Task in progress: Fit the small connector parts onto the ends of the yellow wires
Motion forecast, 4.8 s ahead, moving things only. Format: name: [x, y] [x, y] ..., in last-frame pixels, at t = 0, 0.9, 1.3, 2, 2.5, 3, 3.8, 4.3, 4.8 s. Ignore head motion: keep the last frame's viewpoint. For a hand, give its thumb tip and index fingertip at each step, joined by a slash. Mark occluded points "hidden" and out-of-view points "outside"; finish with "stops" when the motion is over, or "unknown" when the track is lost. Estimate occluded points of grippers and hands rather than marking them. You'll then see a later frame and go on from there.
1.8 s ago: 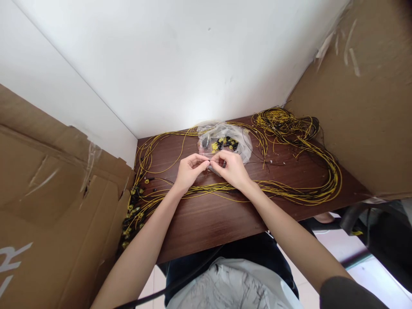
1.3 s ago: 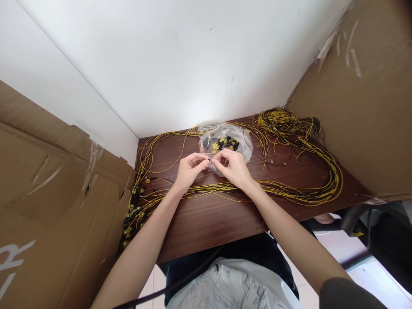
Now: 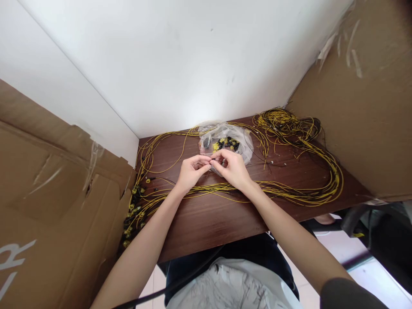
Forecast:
left hand: [213, 167]/[212, 161] [213, 165]/[213, 164] [213, 165]/[213, 165] [213, 165]/[213, 167] [214, 165]/[213, 167] [214, 165]/[213, 170] stops

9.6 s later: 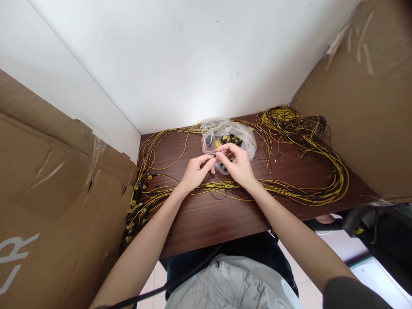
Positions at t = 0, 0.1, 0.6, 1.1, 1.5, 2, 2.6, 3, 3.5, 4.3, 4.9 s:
small black connector piece: [215, 157] [214, 158] [214, 160] [214, 158] [215, 160] [215, 161] [215, 161] [217, 150] [213, 156] [207, 152] [212, 155]
left hand: [215, 160]/[219, 167] [215, 160]/[215, 171] [216, 162]/[217, 172] [215, 160]/[216, 171] [216, 162]/[218, 172] [216, 163]/[218, 172] [216, 162]/[219, 170] [214, 158]/[216, 154] [213, 159]/[214, 161] [206, 152]/[208, 154] [213, 155]/[214, 162]
right hand: [218, 154]/[216, 152] [217, 156]/[214, 155] [223, 149]/[221, 149] [218, 155]/[216, 154] [223, 150]/[220, 149] [228, 146]/[226, 145] [229, 146]/[226, 144] [222, 152]/[217, 149] [216, 157]/[212, 155] [224, 149]/[221, 148] [217, 156]/[214, 156]

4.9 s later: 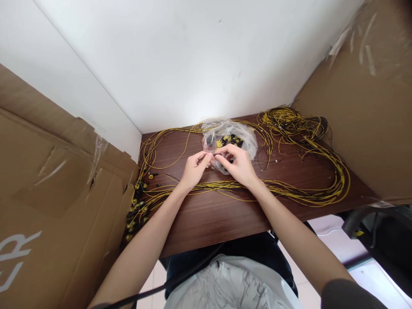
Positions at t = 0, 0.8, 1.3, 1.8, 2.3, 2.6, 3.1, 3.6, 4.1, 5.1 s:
left hand: [214, 155]/[215, 161] [214, 156]/[217, 164] [214, 156]/[217, 164] [213, 154]/[215, 164] [214, 156]/[214, 164] [215, 157]/[215, 164] [216, 158]/[216, 166] [216, 159]/[216, 166] [216, 160]/[214, 170] [216, 158]/[217, 162]
right hand: [218, 156]/[215, 155] [226, 149]/[224, 148] [222, 151]/[220, 150] [216, 157]/[214, 157] [216, 158]/[213, 159] [220, 153]/[218, 154] [227, 149]/[225, 150] [231, 146]/[228, 146] [234, 144]/[231, 144] [218, 157]/[216, 159]

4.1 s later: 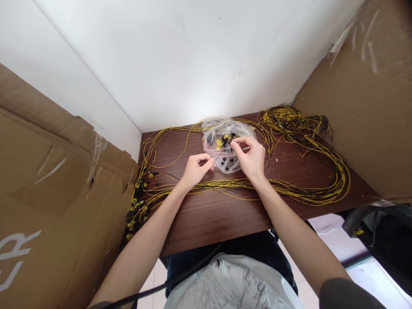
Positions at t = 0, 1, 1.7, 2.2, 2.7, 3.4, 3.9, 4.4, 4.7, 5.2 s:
thin black wire: [220, 152] [210, 155] [219, 154] [209, 154] [211, 156] [220, 153] [216, 151] [211, 155] [213, 155] [221, 152]
left hand: [216, 159]/[214, 169] [216, 157]/[217, 161] [218, 159]/[219, 163] [214, 154]/[218, 157] [217, 159]/[218, 161] [219, 161]/[219, 164] [217, 158]/[219, 157] [215, 157]/[215, 163] stops
right hand: [234, 143]/[231, 143] [218, 156]/[216, 158] [230, 145]/[227, 146] [223, 151]/[220, 152] [219, 155]/[216, 156] [234, 142]/[231, 143] [228, 146]/[226, 147] [217, 157]/[216, 158] [220, 154]/[218, 155] [235, 141]/[232, 141]

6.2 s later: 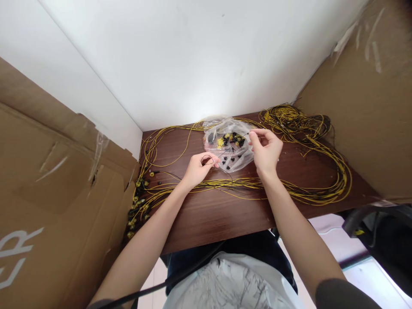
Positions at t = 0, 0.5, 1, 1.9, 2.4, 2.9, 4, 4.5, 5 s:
thin black wire: [229, 151] [232, 150] [231, 152] [214, 153] [217, 154] [219, 151] [213, 150] [211, 153] [208, 153]
left hand: [219, 159]/[219, 162] [219, 159]/[219, 162] [218, 159]/[219, 163] [219, 158]/[220, 157] [219, 162]/[219, 163] [219, 163]/[219, 164] [216, 157]/[211, 141] [218, 158]/[217, 153] [216, 157]/[218, 154]
right hand: [252, 132]/[250, 132] [264, 128]/[263, 126] [272, 126]/[272, 125] [221, 157]/[219, 156] [221, 155]/[221, 153] [235, 141]/[235, 140] [219, 160]/[218, 155] [216, 159]/[216, 156] [217, 157]/[218, 155]

